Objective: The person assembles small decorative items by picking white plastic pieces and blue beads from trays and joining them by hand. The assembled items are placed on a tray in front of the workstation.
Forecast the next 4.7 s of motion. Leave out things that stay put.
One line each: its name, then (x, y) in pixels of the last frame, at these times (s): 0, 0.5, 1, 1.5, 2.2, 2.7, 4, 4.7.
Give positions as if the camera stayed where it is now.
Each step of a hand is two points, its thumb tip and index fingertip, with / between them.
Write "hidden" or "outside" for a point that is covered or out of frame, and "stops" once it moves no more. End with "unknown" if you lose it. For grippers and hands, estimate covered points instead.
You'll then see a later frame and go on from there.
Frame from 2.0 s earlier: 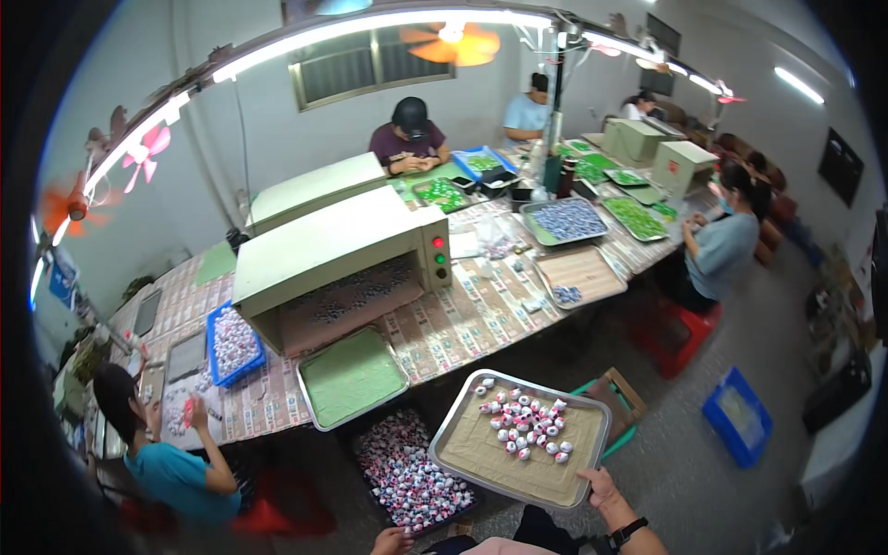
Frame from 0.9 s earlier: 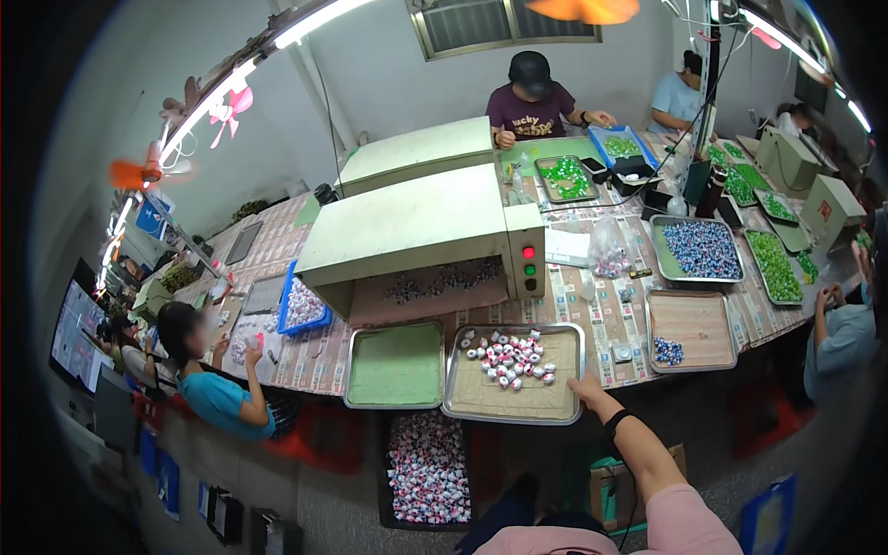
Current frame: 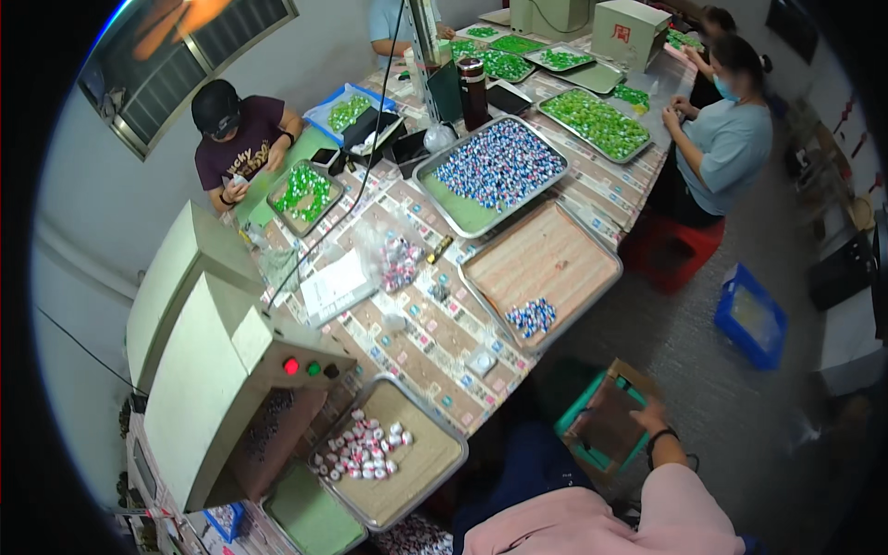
handful of blue beads: (530, 318) (530, 318) (530, 318) (530, 318) (537, 313) (521, 316) (492, 318) (494, 338)
left hand: (430, 511)/(433, 507) (422, 425)/(424, 424) (429, 454)/(430, 453) (484, 478)/(479, 470) (530, 334)/(526, 308) (513, 330)/(506, 309) (477, 302)/(489, 291) (483, 317)/(495, 317)
right hand: (629, 415)/(648, 395) (626, 423)/(642, 409) (584, 418)/(591, 405) (602, 406)/(603, 402) (550, 326)/(535, 296) (531, 328)/(520, 306) (542, 306)/(527, 276) (513, 326)/(505, 315)

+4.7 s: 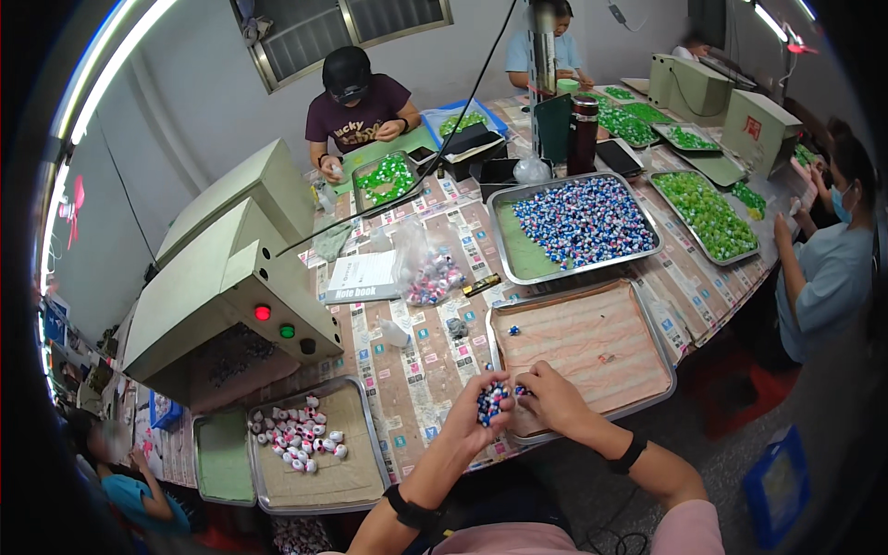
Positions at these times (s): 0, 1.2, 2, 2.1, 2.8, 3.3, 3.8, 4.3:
handful of blue beads: (493, 402) (491, 462) (453, 476) (455, 476) (428, 469) (321, 450) (235, 386) hidden
left hand: (491, 374)/(505, 380) (482, 436)/(504, 434) (443, 449)/(460, 445) (445, 450)/(462, 446) (413, 440)/(428, 440) (298, 430)/(304, 425) (217, 378)/(223, 374) (219, 359)/(228, 350)
right hand: (524, 400)/(521, 384) (519, 442)/(512, 428) (510, 348)/(505, 342) (522, 329)/(518, 323) (421, 474)/(402, 467) (404, 478)/(389, 467) (484, 477)/(481, 468) (497, 466)/(494, 457)

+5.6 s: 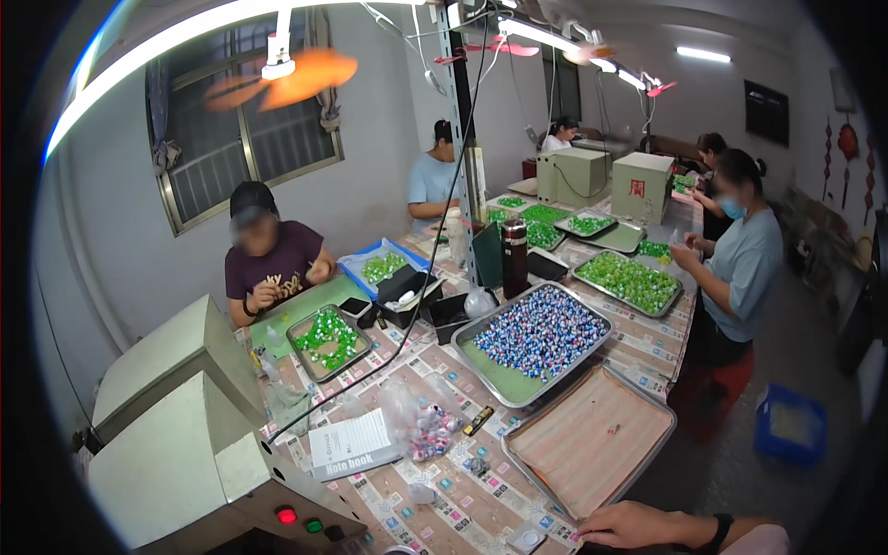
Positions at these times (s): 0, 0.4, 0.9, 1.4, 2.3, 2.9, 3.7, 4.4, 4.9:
handful of blue beads: hidden hidden hidden outside (596, 481) (589, 495) stops
small translucent glue bottle: (422, 494) (422, 494) (422, 494) (422, 494) (422, 494) (422, 494) (422, 494) (416, 475) (539, 523)
left hand: (206, 497)/(217, 493) (204, 518)/(213, 512) (205, 539)/(214, 530) outside (587, 469)/(579, 461) (508, 527)/(511, 517) outside outside outside
right hand: (584, 543)/(577, 536) (592, 544)/(587, 538) (603, 550)/(594, 544) (618, 548)/(611, 543) (649, 525)/(644, 520) (600, 523)/(595, 517) (602, 513)/(595, 508) (412, 488)/(409, 473) (541, 526)/(525, 506)

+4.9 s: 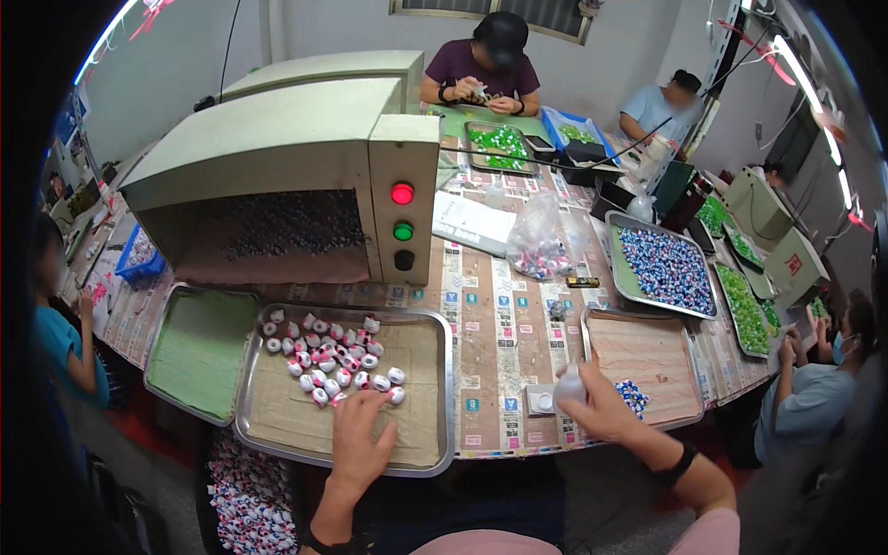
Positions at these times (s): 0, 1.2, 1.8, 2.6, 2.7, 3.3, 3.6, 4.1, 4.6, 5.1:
small translucent glue bottle: (570, 390) (571, 410) (569, 411) (568, 373) (563, 368) (538, 341) stops
white and pink plastic piece: hidden hidden hidden hidden hidden hidden hidden hidden (385, 424) (495, 449)
small blue bead piece: hidden hidden hidden hidden hidden hidden hidden hidden (626, 416) (598, 444)
right hand: (560, 402)/(564, 374) (578, 427)/(572, 402) (581, 426)/(572, 404) (566, 389)/(565, 361) (562, 383)/(561, 357) (561, 359)/(564, 330) (633, 398)/(636, 378) (642, 418)/(644, 405) (626, 421)/(627, 412) (597, 451)/(592, 437)

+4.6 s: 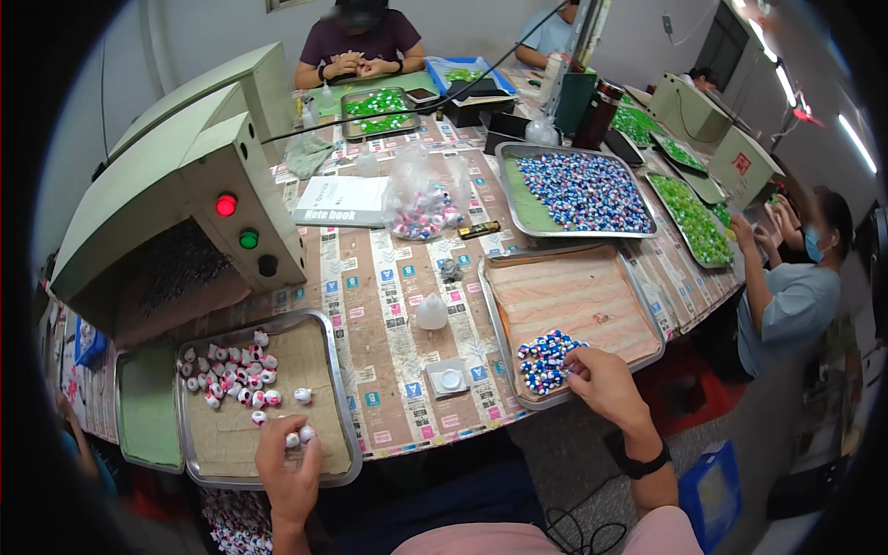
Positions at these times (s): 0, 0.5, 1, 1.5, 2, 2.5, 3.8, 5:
white and pink plastic piece: (293, 440) (403, 448) (408, 452) (418, 455) (419, 453) (426, 449) (425, 466) (334, 449)
small blue bead piece: (569, 372) (526, 421) (500, 402) (469, 384) (464, 378) (451, 412) (436, 465) (346, 454)
left hand: (313, 444)/(303, 428) (394, 456)/(403, 431) (398, 459)/(413, 435) (409, 458)/(425, 437) (414, 457)/(424, 439) (423, 456)/(430, 436) (428, 471)/(427, 453) (298, 424)/(288, 403)
right hand: (570, 377)/(569, 366) (529, 428)/(520, 411) (505, 406)/(496, 395) (478, 387)/(471, 377) (470, 381)/(465, 373) (462, 416)/(454, 403) (445, 470)/(437, 460) (557, 372)/(555, 363)

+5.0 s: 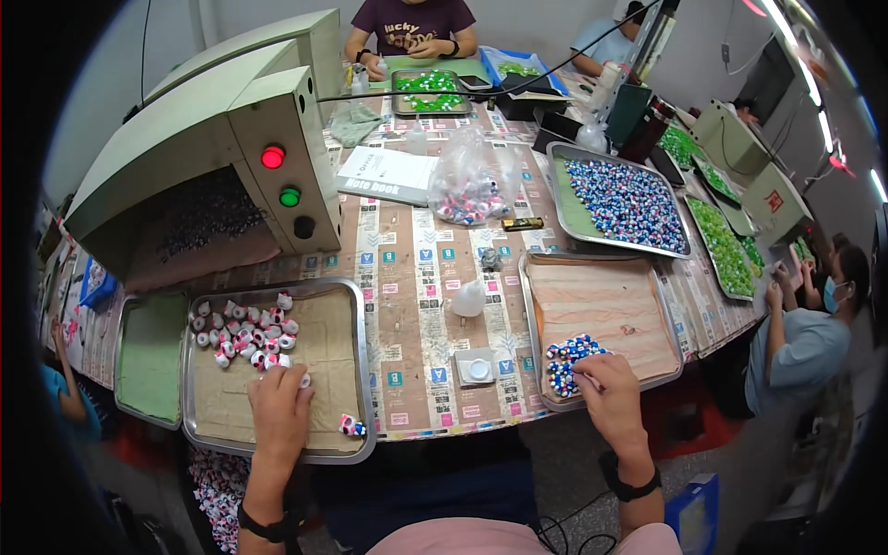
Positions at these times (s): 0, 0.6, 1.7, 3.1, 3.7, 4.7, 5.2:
white and pink plastic piece: hidden (263, 380) (431, 442) (444, 450) (432, 464) (354, 434) (318, 416)
small blue bead piece: hidden (555, 372) (495, 372) (457, 449) (447, 468) (367, 438) (331, 420)
white and pink plastic piece: hidden (275, 436) (399, 476) (406, 466) (392, 472) (328, 444) (406, 451)
left hand: (308, 394)/(303, 372) (262, 387)/(267, 374) (409, 443)/(430, 424) (440, 459)/(448, 436) (429, 468)/(436, 445) (322, 428)/(335, 415) (389, 442)/(421, 431)
right hand: (581, 377)/(581, 367) (563, 371)/(552, 365) (498, 379)/(496, 365) (460, 457)/(453, 440) (456, 479)/(444, 455) (529, 391)/(526, 378) (514, 392)/(510, 376)

